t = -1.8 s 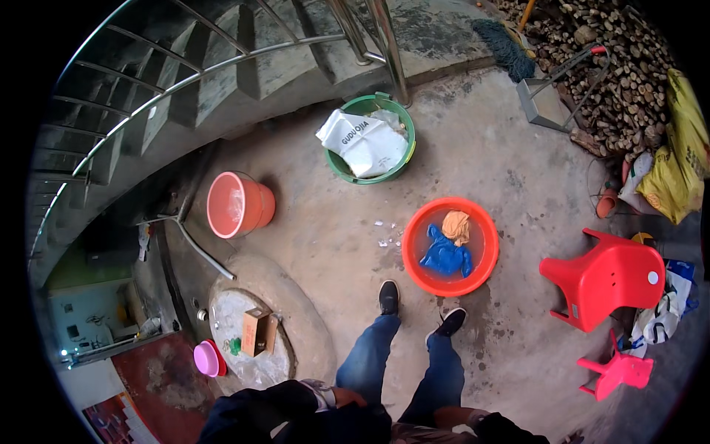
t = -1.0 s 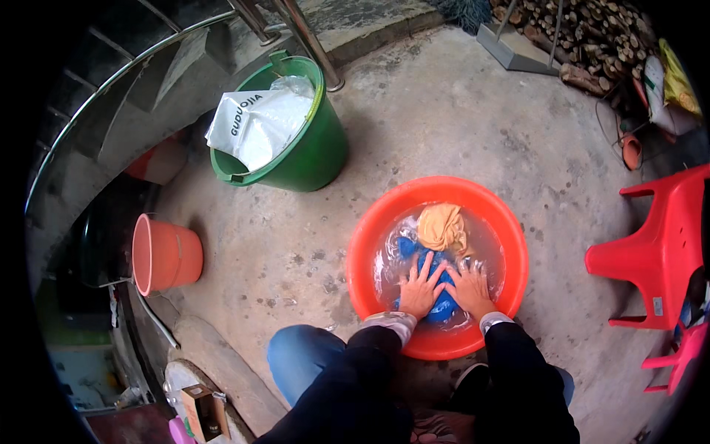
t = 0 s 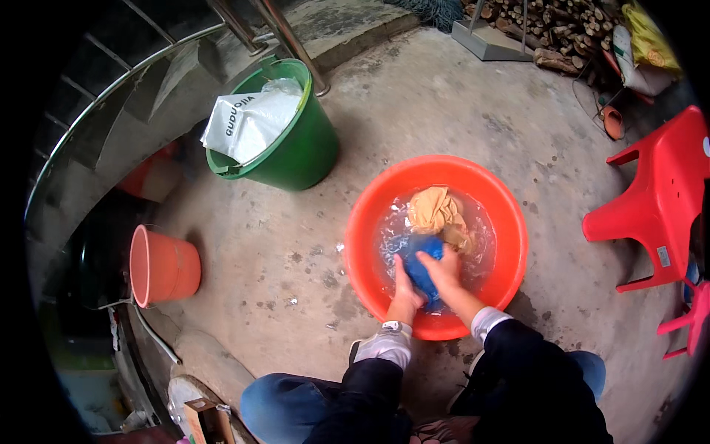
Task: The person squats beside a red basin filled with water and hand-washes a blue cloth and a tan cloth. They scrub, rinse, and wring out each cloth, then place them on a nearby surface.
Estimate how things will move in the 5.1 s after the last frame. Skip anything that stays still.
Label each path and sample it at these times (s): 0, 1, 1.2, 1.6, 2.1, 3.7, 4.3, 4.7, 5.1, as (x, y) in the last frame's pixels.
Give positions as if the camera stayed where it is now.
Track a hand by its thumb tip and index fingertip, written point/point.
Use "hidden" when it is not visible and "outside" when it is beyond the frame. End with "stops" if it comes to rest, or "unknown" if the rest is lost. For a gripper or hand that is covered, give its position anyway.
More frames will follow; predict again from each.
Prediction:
blue cloth: (422, 264) (432, 260) (427, 258) (425, 265) (427, 272) (432, 251) (438, 230) (411, 216) (418, 269)
left hand: (396, 253)/(426, 257) (402, 250)/(390, 251) (416, 263)/(405, 246) (414, 282)/(410, 258) (414, 254)/(436, 241) (445, 305)/(436, 283) (429, 229)/(434, 224) (376, 204)/(381, 198) (399, 252)/(396, 239)
right hand: (420, 256)/(432, 249) (476, 232)/(479, 242) (439, 274)/(442, 273) (452, 285)/(450, 277) (422, 249)/(417, 234) (458, 285)/(457, 279) (451, 248)/(442, 222) (453, 211)/(445, 202) (426, 262)/(429, 261)

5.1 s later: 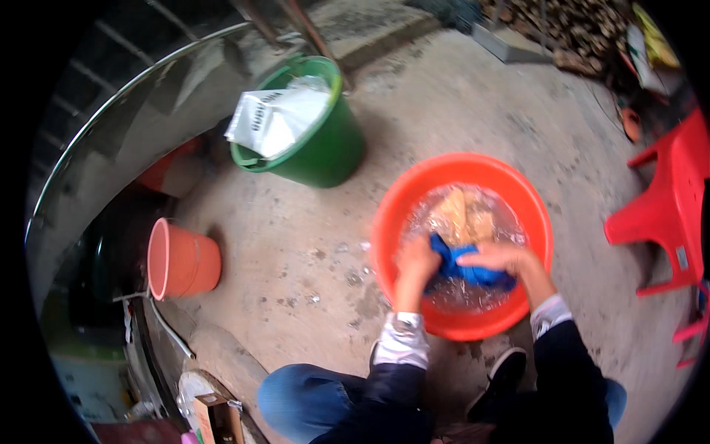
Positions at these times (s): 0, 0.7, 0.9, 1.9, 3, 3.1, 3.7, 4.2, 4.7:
blue cloth: (460, 264) (473, 247) (423, 251) (475, 278) (435, 265) (435, 267) (451, 248) (452, 247) (432, 265)
left hand: (442, 246)/(439, 234) (442, 237)/(435, 233) (420, 234)/(435, 229) (451, 250)/(434, 253) (431, 253)/(458, 244) (436, 253)/(463, 246) (455, 250)/(429, 255) (457, 247)/(438, 249) (416, 250)/(430, 241)
right hand: (468, 257)/(470, 258) (469, 231)/(466, 232) (423, 222)/(422, 236) (483, 247)/(499, 238) (427, 259)/(422, 257) (431, 254)/(431, 252) (476, 245)/(484, 230) (479, 252)/(487, 241) (408, 260)/(418, 268)

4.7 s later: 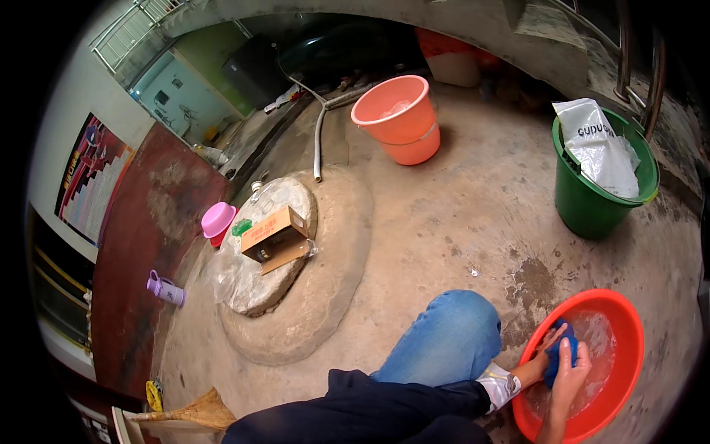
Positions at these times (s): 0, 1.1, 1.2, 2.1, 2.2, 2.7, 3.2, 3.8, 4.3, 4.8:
blue cloth: (559, 351) (557, 349) (560, 350) (558, 355) (560, 356) (582, 373) (573, 343) (562, 354) (571, 356) (554, 377)
tan cloth: hidden hidden hidden hidden hidden (589, 377) (581, 370) (570, 361) hidden hidden
left hand: (556, 327)/(562, 330) (573, 371)/(563, 345) (571, 370)/(561, 345) (554, 343)/(569, 344) (560, 348)/(572, 345) (583, 357)/(582, 346) (558, 356)/(545, 334) (561, 361)/(561, 336) (565, 363)/(581, 347) (567, 360)/(572, 353)
right hand: (570, 339)/(566, 349) (544, 366)/(558, 355) (547, 372)/(563, 360) (567, 347)/(575, 344) (578, 342)/(584, 342) (591, 381)/(596, 378) (546, 373)/(561, 357) (577, 374)/(586, 373) (564, 372)/(576, 370) (576, 365)/(576, 371)

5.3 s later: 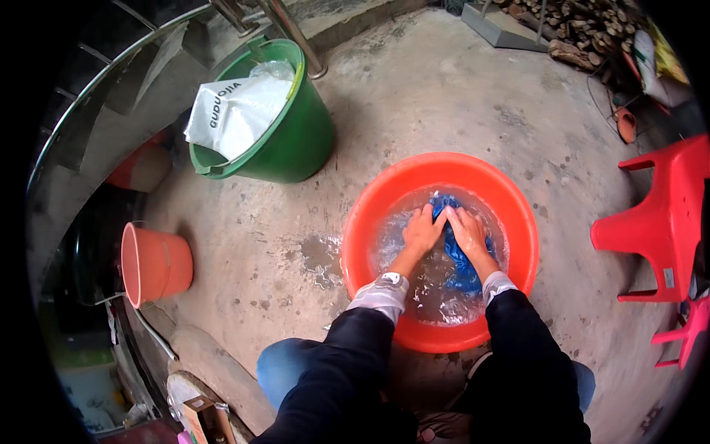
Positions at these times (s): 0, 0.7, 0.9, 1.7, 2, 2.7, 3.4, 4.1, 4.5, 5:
blue cloth: (459, 253) (440, 243) (434, 233) (490, 249) (449, 248) (436, 246) (443, 226) (426, 270) (422, 262) (401, 285)
tan cloth: hidden hidden hidden hidden (458, 241) hidden hidden (442, 283) (441, 290) (441, 298)
left hand: (443, 212)/(430, 208) (442, 264)/(437, 237) (440, 262)/(438, 243) (447, 224)/(436, 223) (445, 220)/(433, 228) (435, 269)/(427, 251) (435, 234)/(433, 228) (439, 239)/(421, 233) (442, 273)/(426, 251) (432, 261)/(432, 249)
right hand: (448, 214)/(454, 218) (453, 264)/(468, 248) (452, 257)/(466, 245) (455, 217)/(462, 215) (462, 222)/(464, 238) (450, 270)/(452, 256) (450, 239)/(456, 233) (440, 246)/(449, 261) (448, 275)/(458, 265) (445, 263)/(452, 254)

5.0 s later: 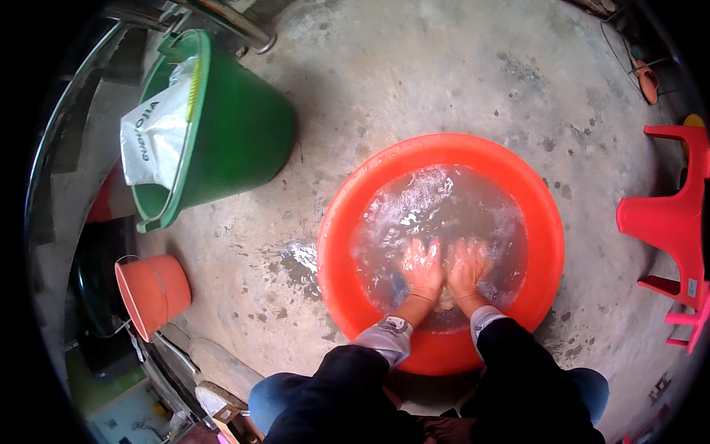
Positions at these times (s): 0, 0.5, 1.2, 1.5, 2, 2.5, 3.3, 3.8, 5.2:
blue cloth: (399, 286) (413, 301) (439, 329) (435, 291) (445, 240) (403, 248) (442, 316) (443, 313) (450, 281)
tan cloth: (446, 297) (457, 294) (474, 289) (462, 293) (446, 299) (447, 284) (450, 255) hidden (481, 239)
left hand: (434, 255)/(432, 240) (437, 228)/(432, 224) (434, 242)/(422, 239) (443, 273)/(421, 252) (436, 255)/(431, 241) (441, 229)/(437, 224) (437, 267)/(412, 244) (442, 261)/(433, 240) (417, 281)/(431, 270)
right hand: (449, 254)/(456, 243) (448, 226)/(452, 224) (446, 267)/(449, 269) (456, 278)/(469, 263) (459, 256)/(466, 240) (456, 235)/(462, 231) (450, 270)/(463, 265) (454, 254)/(467, 238) (523, 204)/(536, 206)

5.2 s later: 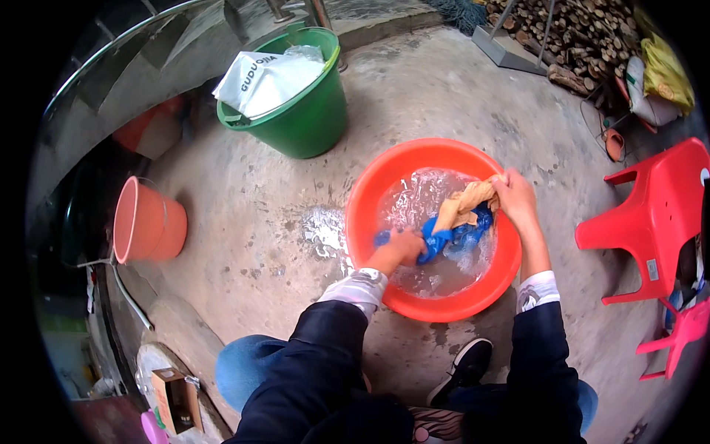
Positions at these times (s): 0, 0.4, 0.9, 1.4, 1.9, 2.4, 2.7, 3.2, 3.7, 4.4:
blue cloth: (442, 236) (442, 253) (437, 260) (410, 267) (437, 267) stops
tan cloth: (466, 204) (495, 161) (459, 177) (450, 212) (455, 217) (405, 207) (400, 201) (417, 211) (434, 202) (462, 217)
left hand: (409, 260)/(422, 254) (443, 262)/(445, 259) (462, 280)/(460, 265) (446, 292)/(437, 278) (441, 217)/(431, 211) (379, 199)/(407, 198) (402, 196)/(421, 201) (400, 206)/(403, 211) (400, 197)/(409, 203) (449, 197)/(454, 200)
right hand: (493, 178)/(502, 184) (547, 116)/(545, 127) (500, 134)/(495, 127) (475, 204)/(479, 194) (473, 218)/(494, 205) (357, 213)/(367, 216) (418, 198)/(421, 199) (435, 226)/(442, 218) (436, 203)/(441, 204) (470, 192)/(468, 202)

